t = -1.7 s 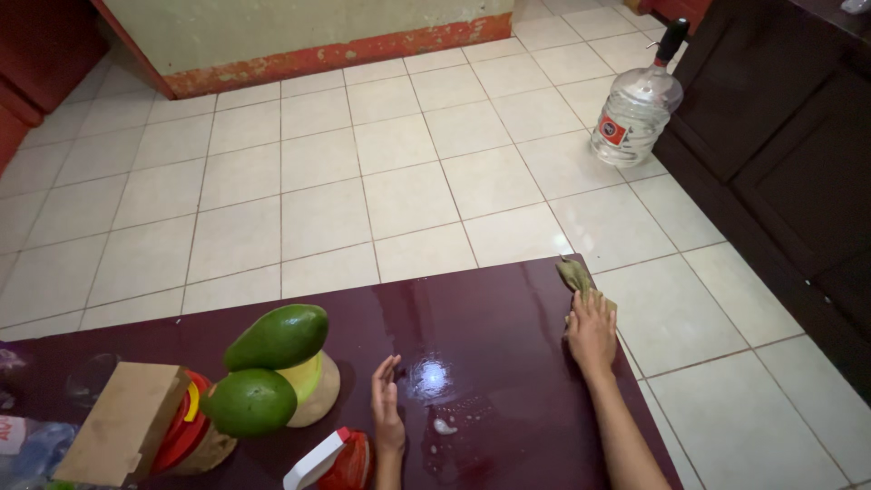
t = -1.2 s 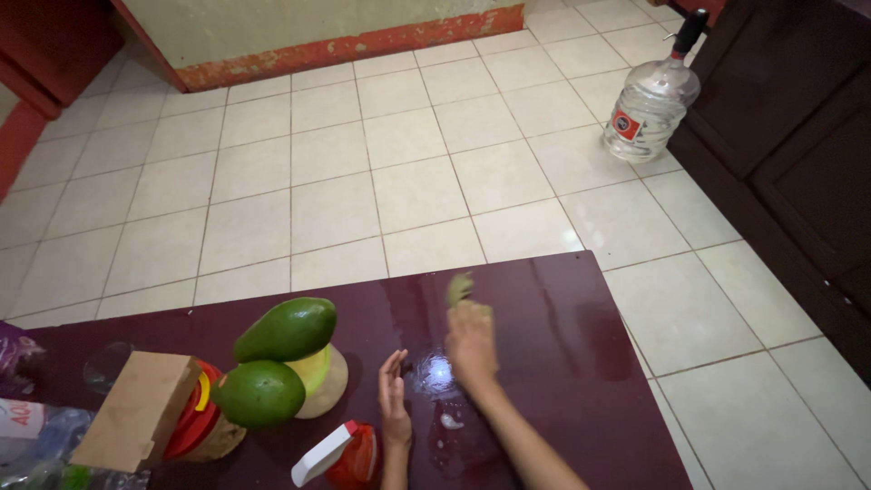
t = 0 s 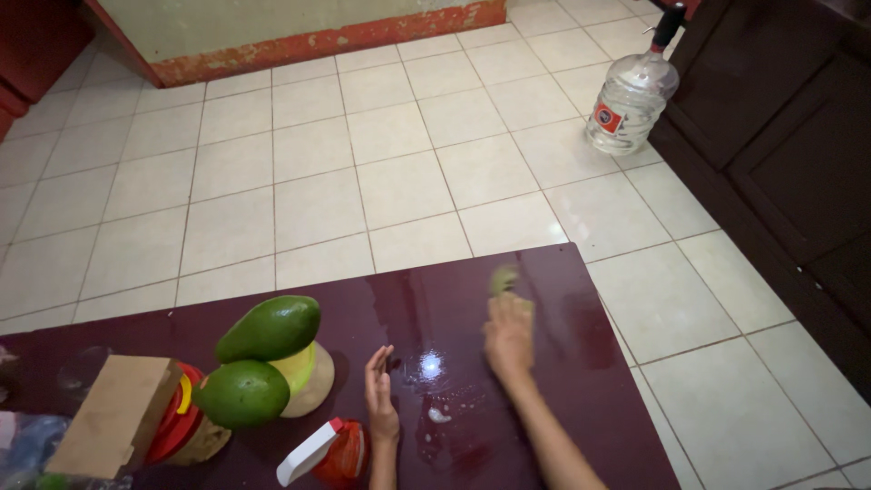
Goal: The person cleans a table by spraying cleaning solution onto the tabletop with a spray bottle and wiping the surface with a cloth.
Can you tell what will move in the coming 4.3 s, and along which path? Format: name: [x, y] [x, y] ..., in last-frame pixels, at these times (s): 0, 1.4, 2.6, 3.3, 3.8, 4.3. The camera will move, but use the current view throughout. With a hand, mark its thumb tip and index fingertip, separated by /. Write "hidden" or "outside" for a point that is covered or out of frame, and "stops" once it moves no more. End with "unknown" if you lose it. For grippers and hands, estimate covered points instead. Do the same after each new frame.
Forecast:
olive green cleaning cloth: [508, 291] [495, 301] [562, 297] [410, 330] [513, 279] [458, 292]
right hand: [490, 323]/[495, 299] [479, 338]/[484, 314] [543, 325]/[552, 301] [413, 362]/[407, 334] [507, 311]/[510, 285] [448, 325]/[450, 299]

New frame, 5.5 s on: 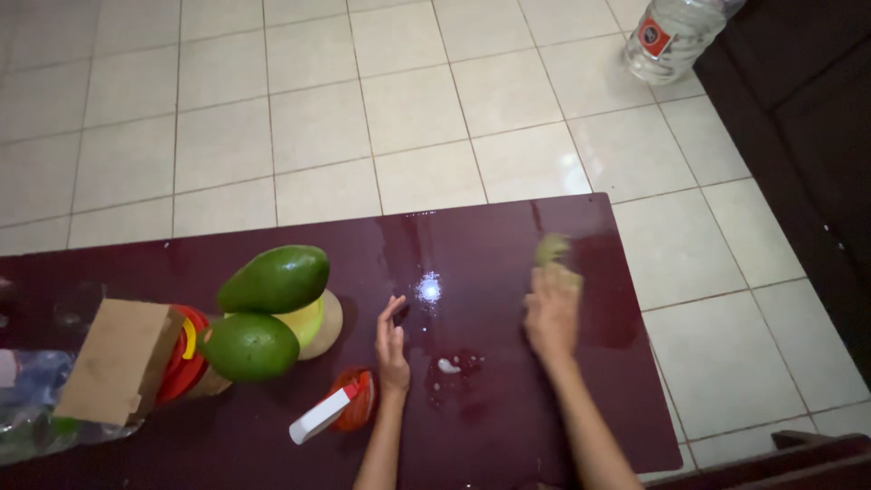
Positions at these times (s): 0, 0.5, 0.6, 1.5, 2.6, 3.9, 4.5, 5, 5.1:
olive green cleaning cloth: [554, 264] [418, 297] [451, 285] [435, 285] [550, 258] [578, 264] [412, 301] [621, 282] [622, 283]
right hand: [532, 296]/[541, 269] [423, 334]/[417, 305] [460, 319]/[456, 290] [426, 332]/[427, 299] [525, 288]/[536, 260] [553, 291]/[565, 267] [418, 339]/[413, 309] [601, 312]/[615, 285] [599, 309]/[616, 284]

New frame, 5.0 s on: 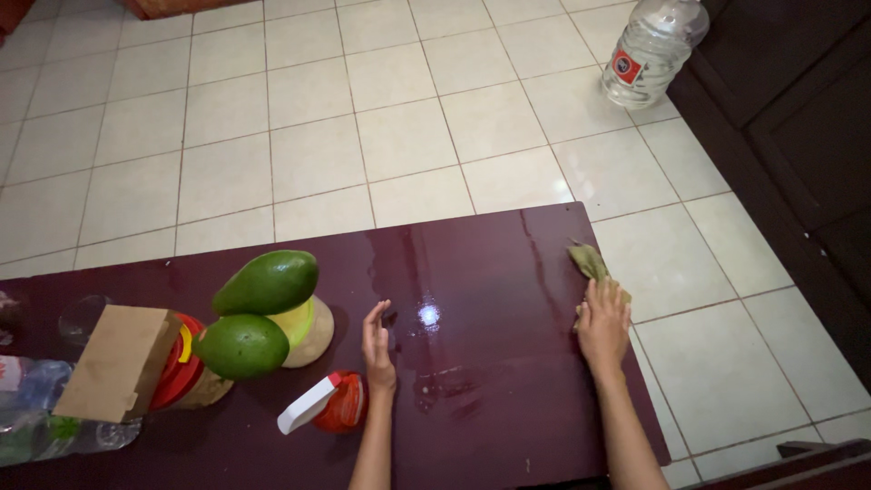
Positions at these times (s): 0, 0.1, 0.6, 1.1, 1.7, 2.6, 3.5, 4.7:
olive green cleaning cloth: [597, 275] [598, 276] [407, 296] [543, 270] [510, 273] [597, 275] [426, 305] [434, 300]
left hand: [384, 327]/[383, 302] [384, 327]/[381, 302] [383, 325]/[382, 302] [383, 327]/[382, 302] [385, 325]/[383, 301] [383, 325]/[382, 300] [382, 329]/[380, 302] [385, 350]/[380, 321]
right hand: [581, 304]/[592, 278] [578, 302]/[593, 277] [406, 336]/[404, 305] [538, 301]/[541, 279] [492, 308]/[499, 282] [585, 304]/[596, 279] [432, 339]/[425, 312] [427, 339]/[427, 310]

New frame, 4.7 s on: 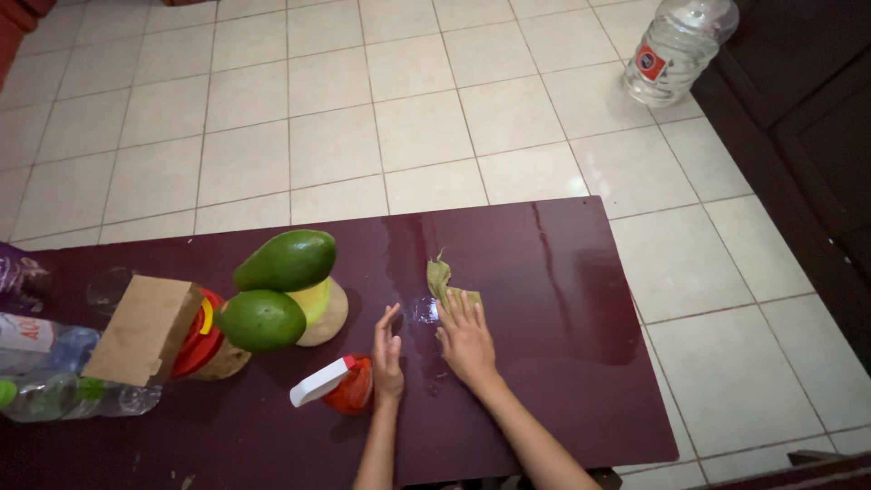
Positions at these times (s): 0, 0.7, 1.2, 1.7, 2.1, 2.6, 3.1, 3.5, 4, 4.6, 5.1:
olive green cleaning cloth: [448, 290] [617, 275] [427, 265] [585, 225] [554, 224] [489, 269] [517, 224] [444, 226] [541, 206] [605, 249] [436, 294]
left hand: [398, 336]/[394, 307] [395, 332]/[393, 305] [400, 311]/[395, 289] [397, 285]/[394, 265] [399, 282]/[395, 263] [399, 280]/[396, 262] [402, 279]/[400, 259] [406, 270]/[401, 254] [410, 279]/[405, 262] [417, 293]/[410, 273] [410, 316]/[397, 292]
right hand: [439, 327]/[440, 299] [596, 304]/[612, 281] [423, 300]/[421, 272] [569, 246]/[576, 222] [536, 246]/[544, 219] [489, 306]/[485, 278] [503, 247]/[508, 221] [446, 257]/[441, 232] [526, 230]/[533, 206] [589, 278]/[598, 249] [429, 333]/[431, 298]

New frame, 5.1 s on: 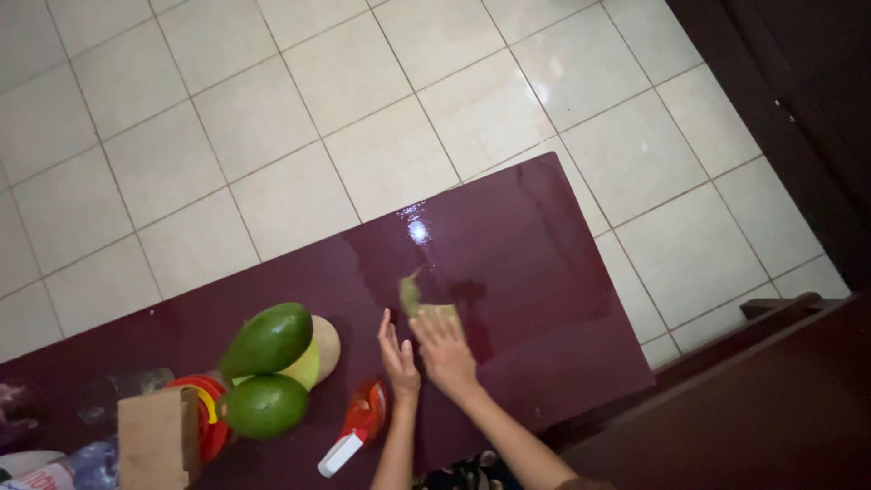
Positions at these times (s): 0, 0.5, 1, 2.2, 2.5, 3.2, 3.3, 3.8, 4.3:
olive green cleaning cloth: [423, 309] [578, 258] [522, 305] [519, 299] [516, 293] [453, 320] [508, 290] [503, 290] [486, 299]
left hand: [405, 337]/[386, 312] [411, 344]/[390, 319] [411, 347]/[392, 322] [410, 369]/[392, 341] [416, 370]/[395, 341] [412, 370]/[385, 345] stops
right hand: [427, 345]/[420, 313] [565, 292]/[570, 264] [506, 349]/[511, 319] [521, 363]/[525, 341] [515, 332]/[529, 301] [461, 355]/[456, 318] [508, 322]/[516, 285] [490, 321]/[491, 290] [490, 336]/[491, 303]

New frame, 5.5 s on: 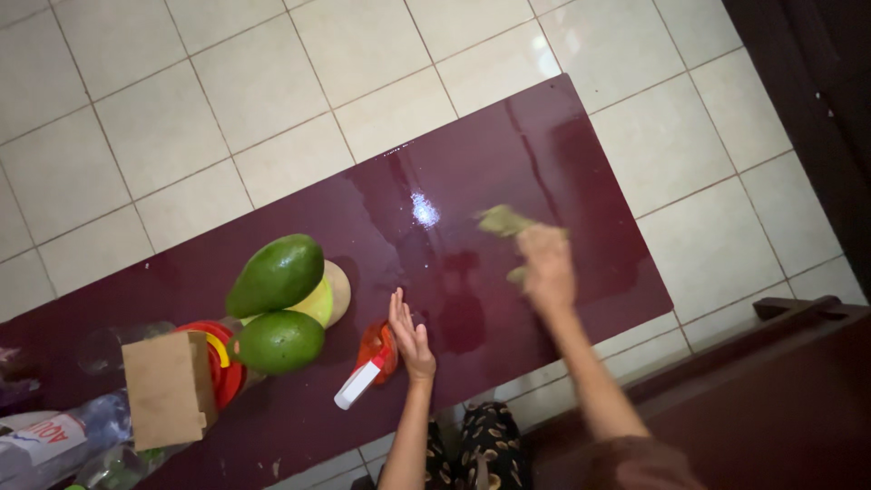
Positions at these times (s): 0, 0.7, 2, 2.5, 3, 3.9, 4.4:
olive green cleaning cloth: [521, 231] [444, 263] [417, 285] [566, 210] [501, 238] [609, 207] [425, 293]
right hand: [521, 262]/[523, 235] [436, 307]/[446, 268] [421, 322]/[414, 291] [566, 243]/[570, 214] [490, 272]/[494, 243] [606, 241]/[616, 211] [434, 326]/[424, 299]

